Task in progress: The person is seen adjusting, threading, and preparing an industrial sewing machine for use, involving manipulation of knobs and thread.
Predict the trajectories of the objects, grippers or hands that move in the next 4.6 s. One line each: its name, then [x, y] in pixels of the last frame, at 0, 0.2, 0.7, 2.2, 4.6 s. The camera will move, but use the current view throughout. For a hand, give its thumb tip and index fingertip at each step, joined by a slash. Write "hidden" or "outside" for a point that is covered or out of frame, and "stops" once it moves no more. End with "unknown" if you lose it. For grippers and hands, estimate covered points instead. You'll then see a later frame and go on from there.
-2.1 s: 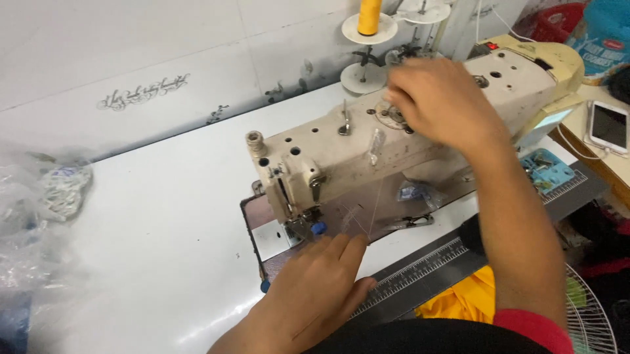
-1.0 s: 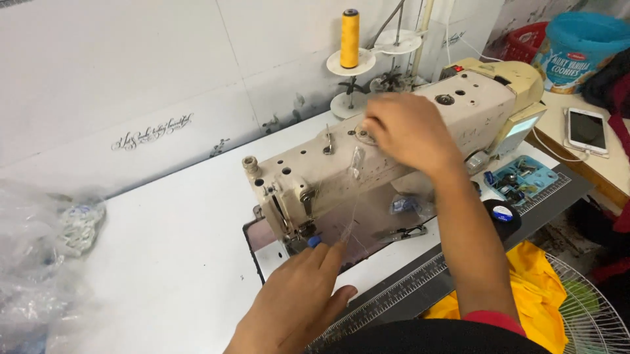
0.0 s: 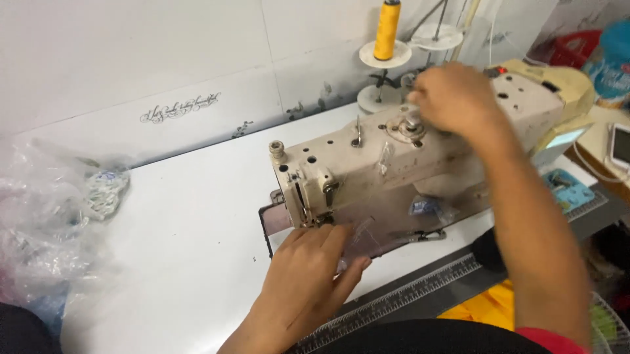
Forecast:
strand of yellow thread: [372, 205] [373, 214] [364, 208] [369, 206] [354, 238]
left hand: [365, 257]/[349, 238] [365, 256]/[350, 237] [364, 259]/[348, 238] [357, 260]/[358, 241] [294, 347]/outside
right hand: [408, 101]/[427, 118] [407, 119]/[421, 139] [391, 138]/[392, 152] [426, 125]/[448, 144] [310, 277]/[300, 242]

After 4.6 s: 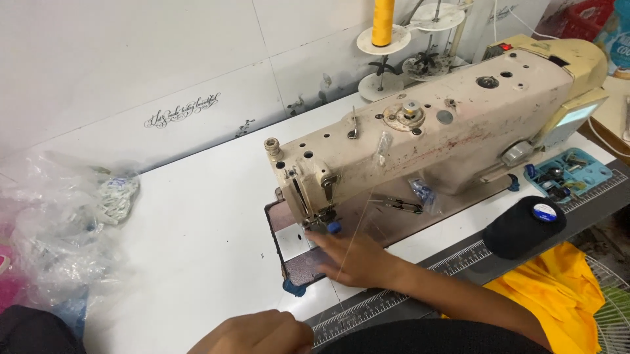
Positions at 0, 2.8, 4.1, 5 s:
small grey metal disc: [445, 117] [446, 119] [502, 83] [419, 118]
strand of yellow thread: [356, 231] [364, 216] [370, 201] [353, 216]
left hand: [300, 341]/outside [342, 265]/[287, 307] [350, 231]/[325, 267] [337, 267]/[312, 297]
right hand: [318, 271]/[306, 236] [436, 142]/[443, 109] [510, 80]/[500, 89] [439, 113]/[432, 114]

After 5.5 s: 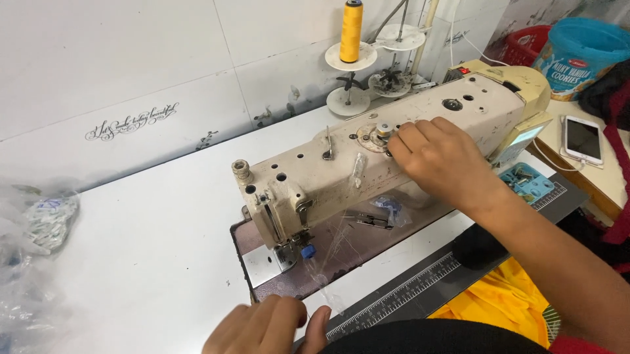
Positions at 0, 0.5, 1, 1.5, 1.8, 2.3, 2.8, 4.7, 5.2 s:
small grey metal disc: hidden hidden hidden [390, 122] [390, 122] [387, 121] [386, 122] hidden [380, 245]
left hand: [323, 302]/[298, 332] [328, 309]/[297, 339] [319, 314]/[295, 347] [317, 288]/[279, 338] [325, 299]/[287, 349] [313, 299]/[282, 346] [303, 293]/[281, 344] unknown
right hand: [409, 138]/[402, 147] [398, 134]/[400, 144] [422, 124]/[425, 134] [396, 114]/[407, 129] [399, 114]/[408, 131] [398, 110]/[407, 128] [398, 111]/[409, 127] [434, 284]/[458, 296] [418, 277]/[412, 263]

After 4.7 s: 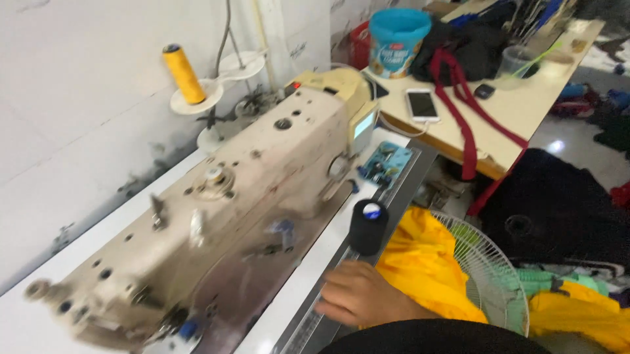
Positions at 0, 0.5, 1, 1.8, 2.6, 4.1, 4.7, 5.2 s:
metal thread snips: [264, 251] [264, 251] [257, 265] [258, 314] [292, 289] [224, 157] [286, 129] [289, 124]
strand of yellow thread: hidden hidden hidden [218, 283] [235, 271] [191, 317] [182, 321] [179, 315]
right hand: [313, 305]/[340, 303] [309, 298]/[300, 286] [277, 267]/[269, 268] [259, 315]/[254, 315] [310, 261]/[309, 258] [218, 151]/[224, 159] [209, 144]/[236, 157] [214, 141]/[238, 152]

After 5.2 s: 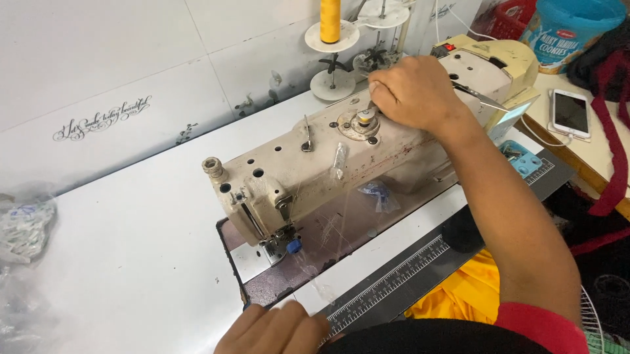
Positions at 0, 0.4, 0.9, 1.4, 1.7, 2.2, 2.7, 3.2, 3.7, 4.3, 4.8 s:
metal thread snips: [458, 88] [459, 86] [461, 86] [463, 83] [461, 84] [458, 83] [460, 90] [462, 87] [459, 87] [417, 77] [457, 52]
left hand: [336, 315]/[316, 342] [334, 329]/[321, 345] [339, 320]/[318, 346] [330, 319]/[321, 348] [332, 316]/[319, 342] [342, 318]/[321, 346] [342, 331]/outside [360, 326]/[323, 337] [362, 327]/[321, 339] [324, 311]/[309, 349] [349, 329]/[316, 339]
right hand: [379, 83]/[397, 101] [375, 83]/[394, 98] [376, 84]/[396, 99] [374, 84]/[396, 101] [377, 85]/[398, 101] [371, 86]/[394, 102] [374, 82]/[394, 99] [375, 85]/[393, 99] [372, 86]/[392, 100] [385, 91]/[384, 79] [400, 63]/[398, 65]

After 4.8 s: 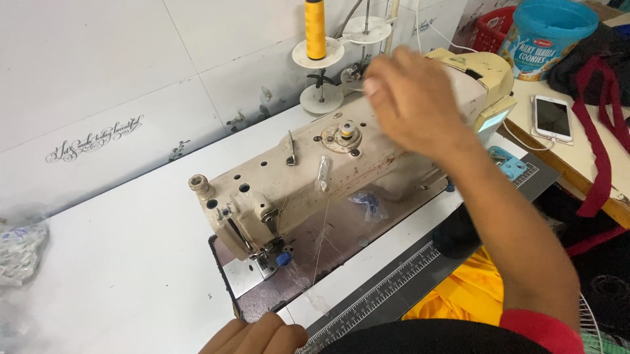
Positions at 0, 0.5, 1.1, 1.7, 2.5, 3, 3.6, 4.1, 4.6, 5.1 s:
metal thread snips: [422, 69] [462, 42] [377, 147] [378, 138] [377, 138] [374, 138] [375, 139] [375, 137] [378, 138] [381, 138]
left hand: [330, 338]/[300, 350] [336, 345]/[303, 348] [332, 345]/[293, 349] [341, 351]/[300, 351] [337, 333]/[303, 343] [324, 346]/outside [312, 340]/[290, 353] [296, 335]/outside unknown
right hand: [370, 80]/[371, 82] [470, 48]/[467, 50] [389, 145]/[382, 140] [375, 141]/[369, 131] [371, 141]/[370, 139] [369, 141]/[368, 139] [368, 140]/[368, 138] [369, 139]/[369, 137] [374, 138]/[374, 138] [377, 138]/[374, 134]

